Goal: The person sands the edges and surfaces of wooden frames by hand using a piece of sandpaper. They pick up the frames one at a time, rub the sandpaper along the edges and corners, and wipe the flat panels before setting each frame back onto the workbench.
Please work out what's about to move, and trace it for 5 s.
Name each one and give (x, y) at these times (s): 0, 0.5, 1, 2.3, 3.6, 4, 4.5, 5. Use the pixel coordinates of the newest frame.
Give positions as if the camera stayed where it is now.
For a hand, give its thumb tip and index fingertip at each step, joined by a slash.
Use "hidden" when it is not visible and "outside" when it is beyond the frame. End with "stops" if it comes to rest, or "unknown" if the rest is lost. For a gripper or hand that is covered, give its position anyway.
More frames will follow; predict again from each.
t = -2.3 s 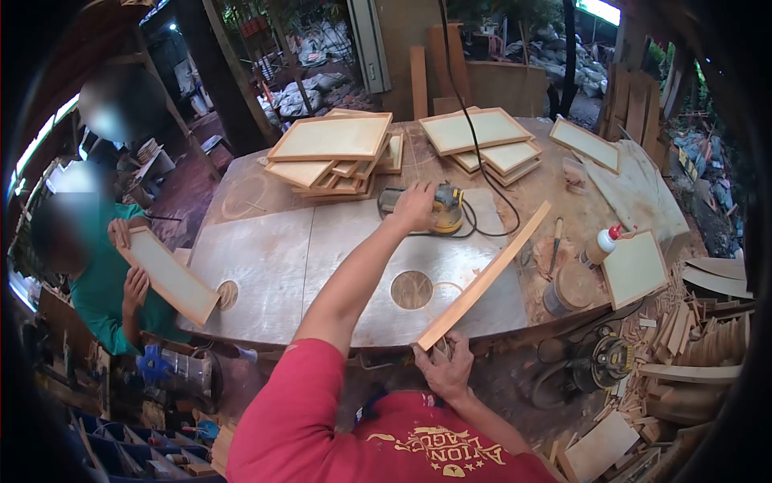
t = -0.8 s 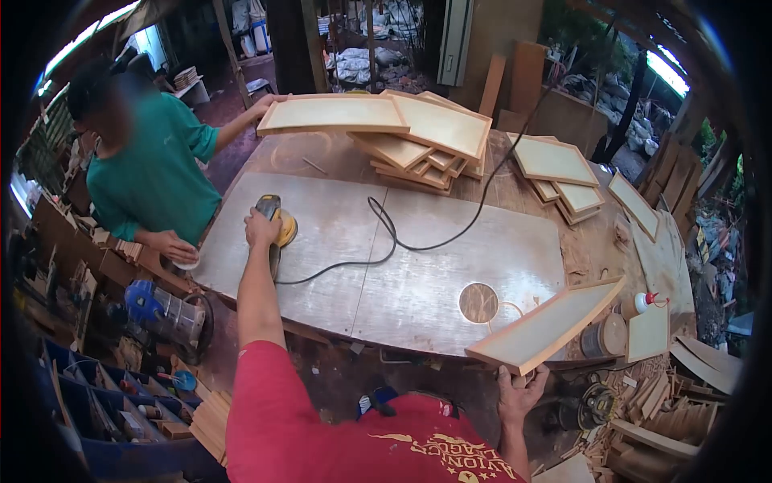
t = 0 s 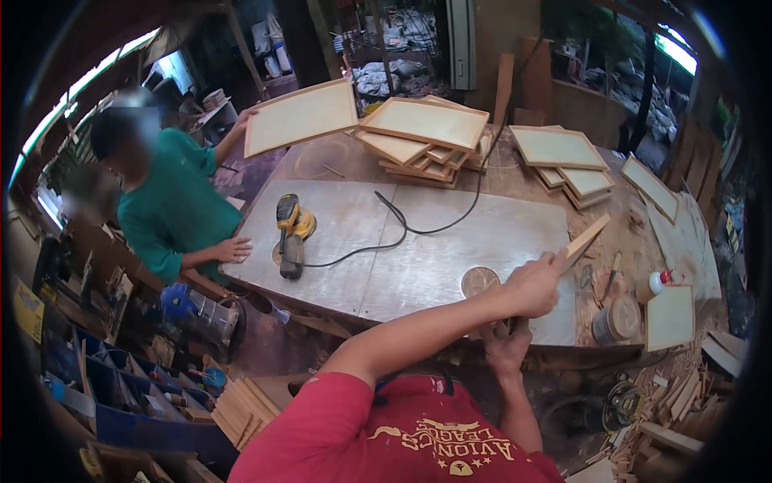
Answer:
wooden frame with pale panel: (549, 272) (560, 280) (554, 271) (553, 286) (546, 282) (533, 278) (565, 303) (527, 291)
folded sandpaper disc: (503, 327) (511, 340) (505, 334) (500, 339) (492, 363) (510, 357) (490, 343) (504, 339)
left hand: (553, 293)/(559, 253) (546, 292)/(561, 258) (542, 288)/(553, 250) (549, 286)/(557, 253) (497, 332)/(496, 320) (531, 247)/(529, 224) (581, 287)/(583, 254) (521, 253)/(523, 208)
right hand: (485, 319)/(504, 303) (505, 341)/(507, 331) (500, 336)/(498, 330) (498, 339)/(502, 329) (490, 362)/(492, 354) (506, 358)/(511, 348) (487, 350)/(489, 344) (496, 344)/(494, 341)

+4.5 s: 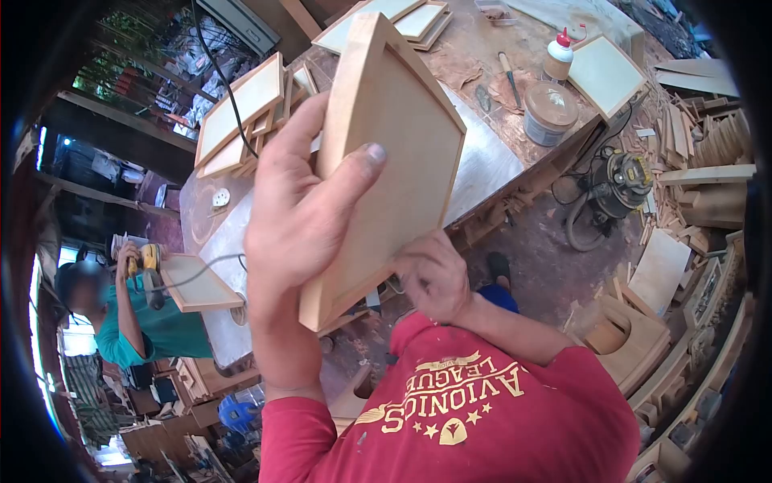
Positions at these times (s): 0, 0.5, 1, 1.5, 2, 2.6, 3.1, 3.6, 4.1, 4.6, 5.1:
wooden frame with pale panel: (388, 175) (362, 191) (355, 199) (396, 228) (395, 229) (397, 233) (391, 233) (391, 232) (398, 229) (392, 226) (392, 226)
folded sandpaper disc: (401, 260) (441, 226) (486, 192) (403, 205) (387, 187) (330, 254) (353, 226) (397, 175) (394, 180) (377, 204) (391, 165)
left hand: (379, 142)/(364, 99) (293, 174)/(276, 124) (287, 238)/(269, 207) (352, 284)/(329, 263) (358, 282)/(328, 259) (364, 287)/(331, 266) (366, 290)/(333, 269) (361, 287)/(329, 264) (364, 291)/(332, 266) (358, 286)/(327, 260) (356, 290)/(325, 265)
right hand: (407, 267)/(398, 262) (437, 237)/(432, 236) (479, 194)/(476, 182) (409, 219)/(406, 184) (393, 210)/(384, 187) (356, 258)/(336, 231) (369, 231)/(354, 215) (395, 183)/(398, 164) (390, 185)/(398, 159) (379, 206)/(381, 173) (389, 175)/(398, 153)

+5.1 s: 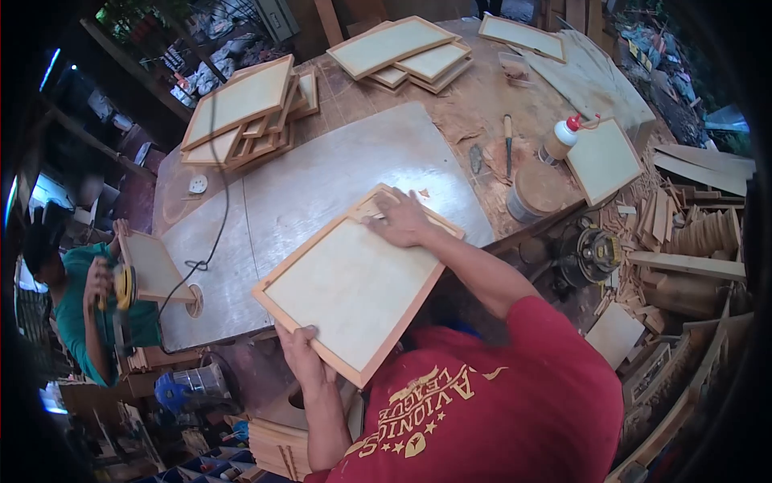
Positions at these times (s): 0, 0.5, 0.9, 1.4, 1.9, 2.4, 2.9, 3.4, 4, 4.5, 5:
wooden frame with pale panel: (356, 280) (355, 280) (351, 282) (351, 279) (347, 274) (332, 276) (328, 256) (343, 259) (337, 261) (339, 265) (325, 269)
folded sandpaper disc: (369, 211) (371, 262) (404, 246) (381, 300) (424, 255) (409, 239) (395, 253) (361, 289) (415, 261) (376, 285) (361, 291)
left hand: (312, 334)/(287, 300) (307, 332)/(287, 298) (305, 326)/(287, 294) (295, 318)/(280, 285) (290, 313)/(278, 280) (283, 326)/(253, 296) (266, 285)/(239, 250) (279, 296)/(240, 255) (271, 297)/(235, 265) (282, 294)/(243, 258) (280, 298)/(242, 263)
right hand: (364, 223)/(379, 198) (380, 279)/(386, 237) (402, 279)/(406, 238) (395, 321)/(386, 282) (438, 272)/(431, 249) (419, 238)/(414, 230) (409, 250)/(393, 237) (384, 333)/(368, 292) (409, 307)/(405, 265) (385, 335)/(375, 299) (370, 318)/(357, 301)

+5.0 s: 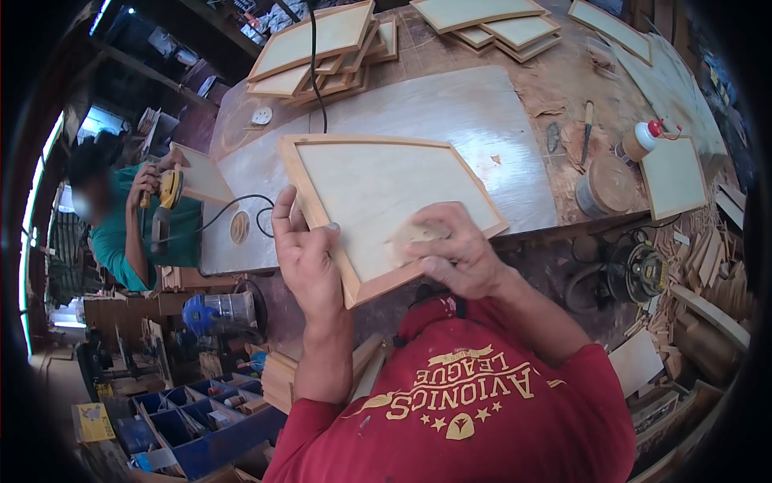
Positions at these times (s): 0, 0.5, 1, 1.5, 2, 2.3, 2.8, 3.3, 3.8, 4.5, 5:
wooden frame with pale panel: (384, 208) (386, 219) (394, 220) (383, 225) (379, 224) (372, 228) (374, 233) (418, 210) (391, 217) (403, 242) (418, 238)
folded sandpaper disc: (416, 239) (421, 251) (374, 273) (426, 206) (389, 183) (389, 184) (422, 174) (490, 134) (457, 209) (451, 176) (417, 203)
left hand: (329, 229)/(294, 187) (325, 244)/(290, 203) (329, 250)/(297, 209) (316, 255)/(291, 218) (320, 262)/(301, 225) (321, 271)/(304, 242) (346, 289)/(312, 231) (330, 207)/(326, 185) (306, 209)/(313, 195) (345, 285)/(331, 232) (346, 282)/(339, 232)
right hand: (419, 270)/(409, 249) (416, 295)/(405, 268) (394, 325)/(380, 274) (425, 243)/(415, 212) (390, 213)/(379, 190) (401, 194)/(394, 177) (432, 183)/(430, 171) (505, 139)/(499, 142) (477, 218)/(477, 212) (443, 200)/(444, 178) (416, 211)/(409, 193)

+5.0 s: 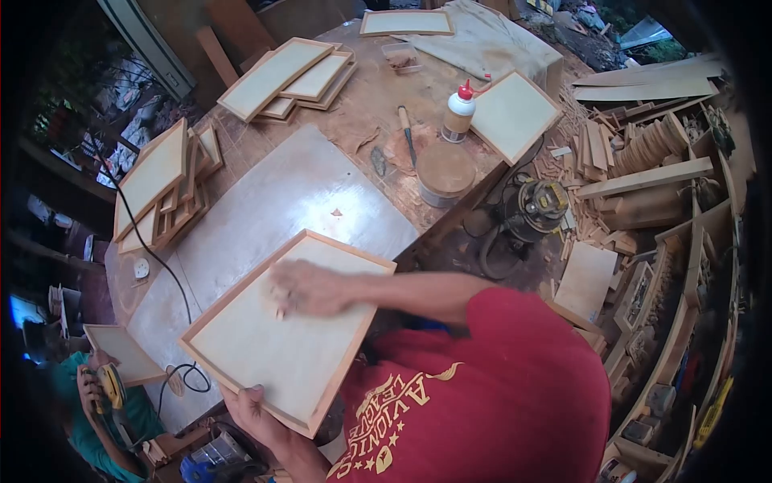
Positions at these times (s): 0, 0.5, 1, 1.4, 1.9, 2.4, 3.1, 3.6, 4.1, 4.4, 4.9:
wooden frame with pale panel: (289, 328) (282, 337) (279, 342) (276, 347) (274, 348) (283, 351) (248, 316) (261, 309) (265, 299) (263, 289) (260, 283)
folded sandpaper disc: (281, 296) (300, 252) (304, 270) (282, 276) (252, 300) (257, 300) (254, 326) (312, 252) (318, 211) (321, 280) (340, 247)
left hand: (254, 392)/(232, 355) (258, 390)/(230, 355) (256, 392)/(231, 358) (257, 391)/(230, 358) (265, 392)/(231, 362) (278, 395)/(240, 367) (256, 381)/(215, 346) (272, 381)/(221, 353) (285, 378)/(229, 344) (272, 376)/(220, 343) (268, 374)/(219, 336)
right hand: (281, 305)/(273, 290) (306, 252)/(306, 236) (316, 280)/(302, 254) (295, 285)/(284, 274) (263, 299)/(253, 294) (273, 309)/(251, 309) (290, 353)/(255, 332) (310, 297)/(305, 253) (314, 243)/(322, 210) (340, 313)/(322, 275) (357, 262)/(338, 245)

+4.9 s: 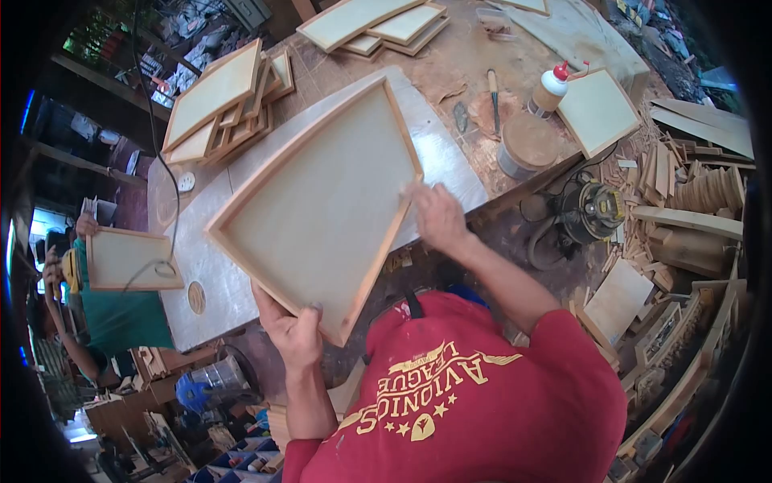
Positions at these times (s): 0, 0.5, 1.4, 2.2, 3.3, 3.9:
wooden frame with pale panel: (326, 205) (315, 204) (301, 212) (317, 205) (363, 190) (364, 193)
folded sandpaper disc: (410, 191) (379, 269) hidden (408, 220) (450, 206) (436, 219)
left hand: (309, 306)/(264, 255) (305, 290)/(262, 235) (235, 200)/(253, 133) (281, 230)/(274, 203) (337, 183)/(328, 151) (338, 186)/(328, 154)
right hand: (424, 210)/(408, 188) (394, 281)/(376, 271) (380, 190)/(383, 162) (402, 226)/(401, 214) (448, 223)/(450, 194) (441, 233)/(434, 208)

